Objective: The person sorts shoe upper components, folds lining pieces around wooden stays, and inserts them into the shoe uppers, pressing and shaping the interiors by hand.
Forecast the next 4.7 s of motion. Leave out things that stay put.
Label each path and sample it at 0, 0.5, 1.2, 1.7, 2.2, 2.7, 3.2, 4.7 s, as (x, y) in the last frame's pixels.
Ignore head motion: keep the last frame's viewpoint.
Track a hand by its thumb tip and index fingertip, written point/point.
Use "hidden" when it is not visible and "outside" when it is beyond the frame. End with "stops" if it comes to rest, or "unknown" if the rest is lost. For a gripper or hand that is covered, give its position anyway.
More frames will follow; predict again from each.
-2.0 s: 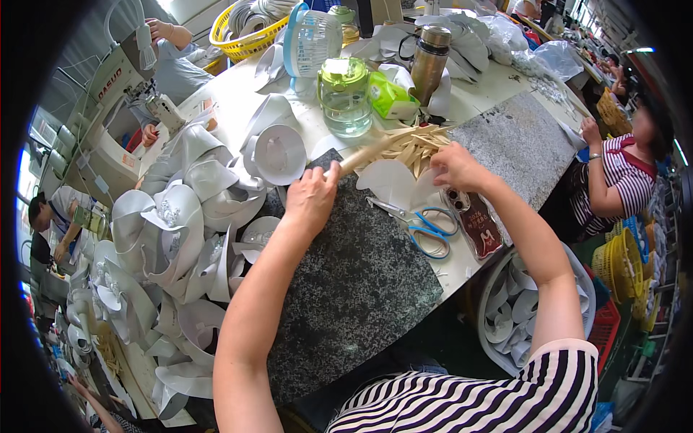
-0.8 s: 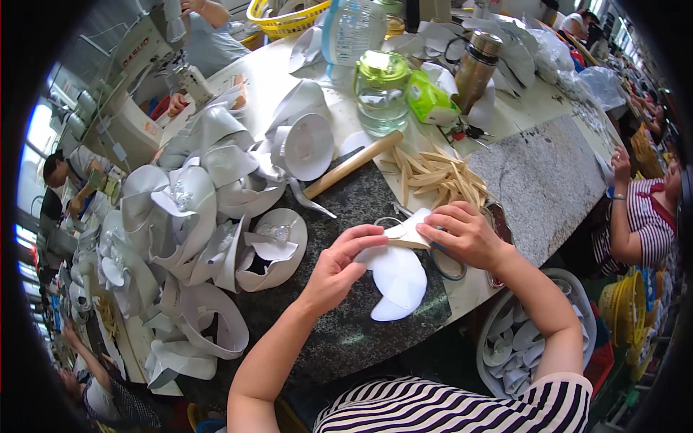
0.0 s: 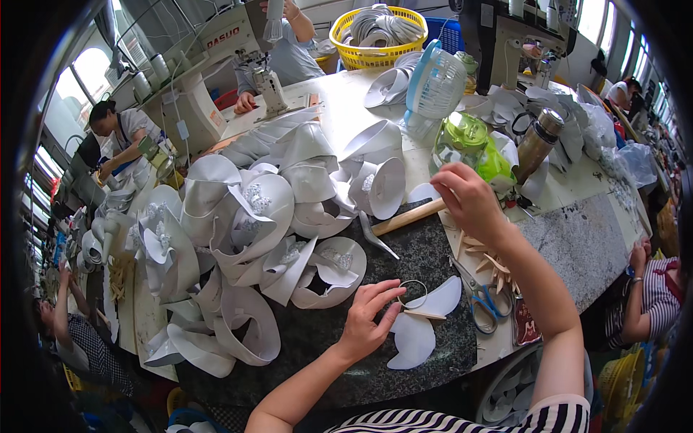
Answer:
white shoe upper with rhinestone bow: (374, 141) (372, 96) (342, 197) (240, 294) (113, 267) (118, 264) (111, 247) (91, 212)
left hand: (399, 305)/(404, 290) (399, 310)/(404, 298) (392, 304)/(391, 286) (195, 349)/(218, 347) (103, 295)/(117, 296) (106, 280)/(118, 283) (96, 261)/(108, 263) (91, 243)/(103, 244)
right hand: (440, 188)/(438, 182) (410, 123)/(401, 115) (402, 238)/(387, 227) (349, 359)/(325, 359) (343, 386)/(332, 379) (364, 379)/(349, 374) stops

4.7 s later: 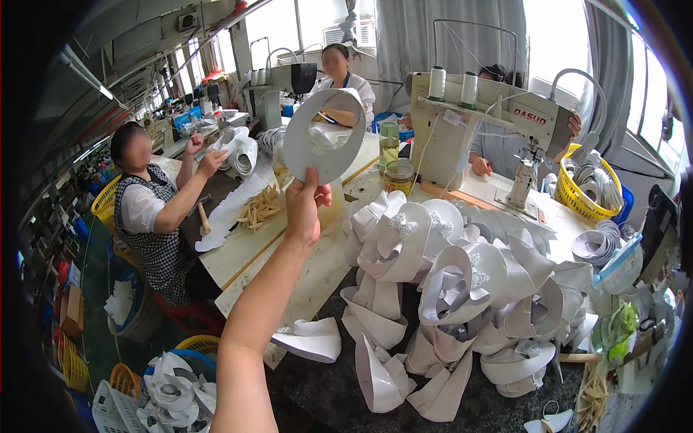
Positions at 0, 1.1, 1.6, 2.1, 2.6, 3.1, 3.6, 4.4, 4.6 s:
white shoe upper with rhinestone bow: (324, 136) (313, 170) (319, 158) (324, 159) (306, 155) (344, 303) (459, 410) (487, 392) (483, 388)
left hand: (310, 167)/(322, 183) (296, 196)/(307, 209) (306, 206)/(305, 214) (308, 209)/(305, 217) (297, 214)/(291, 222) (348, 377)/(336, 388) outside (454, 396)/(468, 368) (452, 403)/(465, 371)
right hand: outside outside outside outside outside outside (497, 417)/(515, 409) (504, 400)/(518, 391) (493, 396)/(506, 387)

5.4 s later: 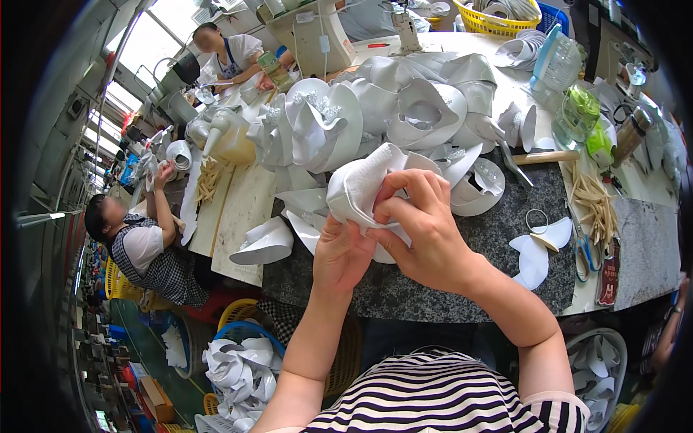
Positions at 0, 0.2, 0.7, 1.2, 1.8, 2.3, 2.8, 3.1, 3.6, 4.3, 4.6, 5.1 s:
white shoe upper with rhinestone bow: (374, 189) (397, 175) (369, 176) (372, 185) (446, 232) (388, 223) (428, 266) (436, 232) (414, 181) (415, 213) (421, 232) hidden
white shoe upper with rhinestone bow: (533, 127) (533, 127) (533, 127) (533, 127) (533, 127) (533, 127) (523, 118) (546, 111) (529, 127) (525, 135) stops
pile of white shoe uppers: (363, 119) (363, 119) (363, 119) (363, 119) (363, 119) (363, 119) (363, 119) (363, 119) (363, 119) (363, 119) (363, 119) (413, 114)
left hand: (344, 229)/(350, 189) (325, 224)/(353, 182) (346, 232)/(349, 202) (354, 259)/(350, 235) (401, 247)/(407, 213) (387, 240)/(397, 209) (383, 271)/(408, 240) (387, 215)/(416, 188) (423, 236)/(422, 227) (398, 248)/(401, 232) (406, 255)/(407, 237) unknown
right hand: (381, 237)/(387, 221) (397, 230)/(396, 215) (419, 230)/(401, 219) (440, 248)/(426, 235) (488, 253)/(494, 244) (506, 258)/(509, 251) (536, 130)/(537, 120) (572, 126)/(567, 119) (554, 143)/(548, 141) (505, 217)/(492, 221) (501, 158)/(497, 150) (431, 116)/(453, 87)

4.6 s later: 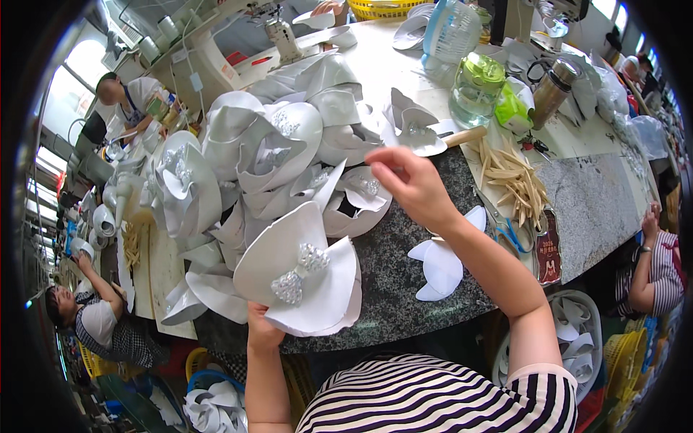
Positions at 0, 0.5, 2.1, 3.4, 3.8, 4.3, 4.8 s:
white shoe upper with rhinestone bow: (300, 273) hidden (290, 227) (326, 279) (334, 278) (349, 280) (344, 274)
white shoe upper with rhinestone bow: (415, 126) (415, 126) (415, 126) (429, 100) (432, 119) (439, 132) (426, 114)
right hand: (371, 171)/(368, 160) (290, 142)/(314, 98) (367, 204)/(361, 193) (455, 88)/(441, 85) (459, 93)/(446, 88) (464, 88)/(449, 86) (406, 102)/(413, 102)

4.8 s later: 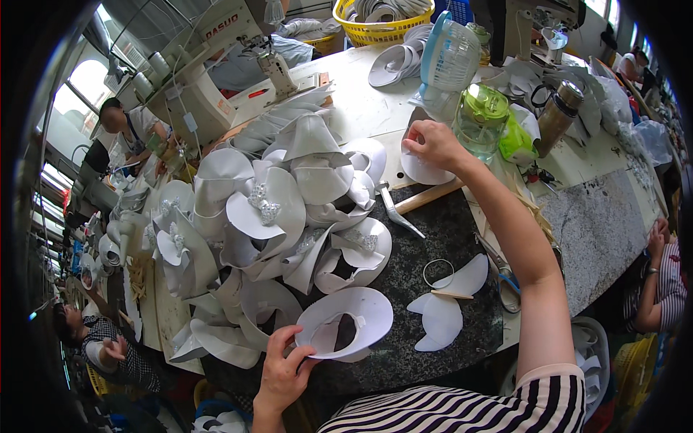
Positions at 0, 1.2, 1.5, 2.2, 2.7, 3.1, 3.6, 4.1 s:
white shoe upper with rhinestone bow: (344, 323) (365, 329) stops
white shoe upper with rhinestone bow: hidden (278, 134) (291, 145) (315, 85) (310, 104) (325, 122) (337, 138) (374, 146)
pile of white shoe uppers: (254, 216) (255, 225) (256, 227) (262, 226) (261, 228) (252, 240) (240, 242) (226, 271)
left hand: (318, 362)/(312, 352) (270, 239)/(272, 202) (278, 258)/(277, 212) (285, 256)/(283, 211) (281, 242)/(282, 201) (277, 222)/(278, 206) (262, 230)/(262, 210) (309, 399)/(302, 375)
right hand: (404, 142)/(412, 140) (274, 184)/(280, 172) (318, 165)/(304, 157) (352, 93)/(347, 86) (365, 83)/(358, 72) (374, 139)/(361, 136) (390, 151)/(372, 158) (387, 141)/(376, 129)

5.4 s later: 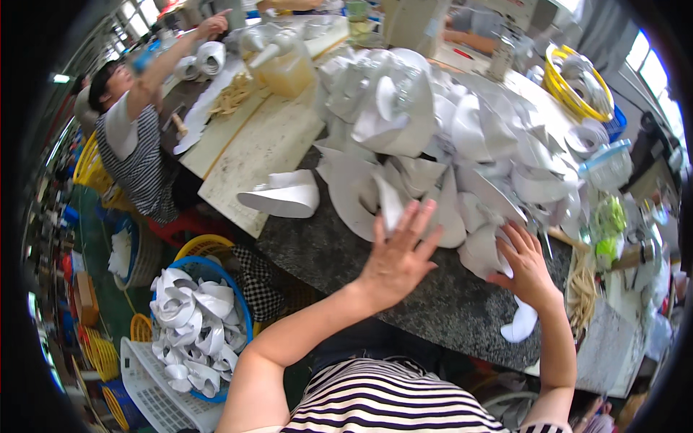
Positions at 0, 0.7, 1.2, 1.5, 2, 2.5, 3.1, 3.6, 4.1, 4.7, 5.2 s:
white half-moon lining piece: (550, 301) (550, 301) (561, 289) (536, 299) (528, 298) stops
single wooden stay: (540, 305) (540, 305) (553, 291) (529, 317) (532, 317) (529, 311) (529, 311) (529, 311) (529, 311) hidden hidden
white shoe upper with rhinestone bow: (485, 251) (493, 248) (493, 248) (493, 248) (493, 248) (493, 248) (493, 198) (490, 198) (517, 220) stops
white shoe upper with rhinestone bow: (494, 240) (494, 240) (384, 317) (392, 209) (350, 122) (354, 180) (427, 239) stops
pile of white shoe uppers: (433, 146) (463, 145) (463, 145) (463, 145) (463, 145) (463, 145) (460, 143) (464, 123) (480, 142) stops
bunch of wooden stays: (585, 293) (585, 293) (585, 293) (585, 293) (585, 293) (582, 281) (542, 274) (505, 261) (526, 261) (529, 259) (508, 247)
thin ring band: (560, 279) (560, 279) (560, 279) (560, 279) (560, 279) (560, 279) (560, 279) (560, 279) (560, 279) (551, 265) (572, 302)
left hand: (432, 267)/(443, 228) (423, 242)/(429, 226) (370, 260)/(364, 273) (343, 119)/(349, 137) (323, 46)/(345, 51) (365, 138)/(365, 119) (493, 267)/(517, 242) (482, 207)/(472, 187) (493, 216)/(508, 206) (505, 291)/(514, 284) (524, 290)/(528, 283)
right hand: (495, 279)/(502, 241) (500, 350)/(504, 345) (555, 302)/(554, 301) (534, 321)/(536, 319) (545, 322)/(552, 320) (580, 299)/(591, 280) (551, 289)/(552, 259) (517, 275)/(506, 251) (537, 319)/(544, 298) (548, 276)/(551, 271) (577, 300)/(580, 297)

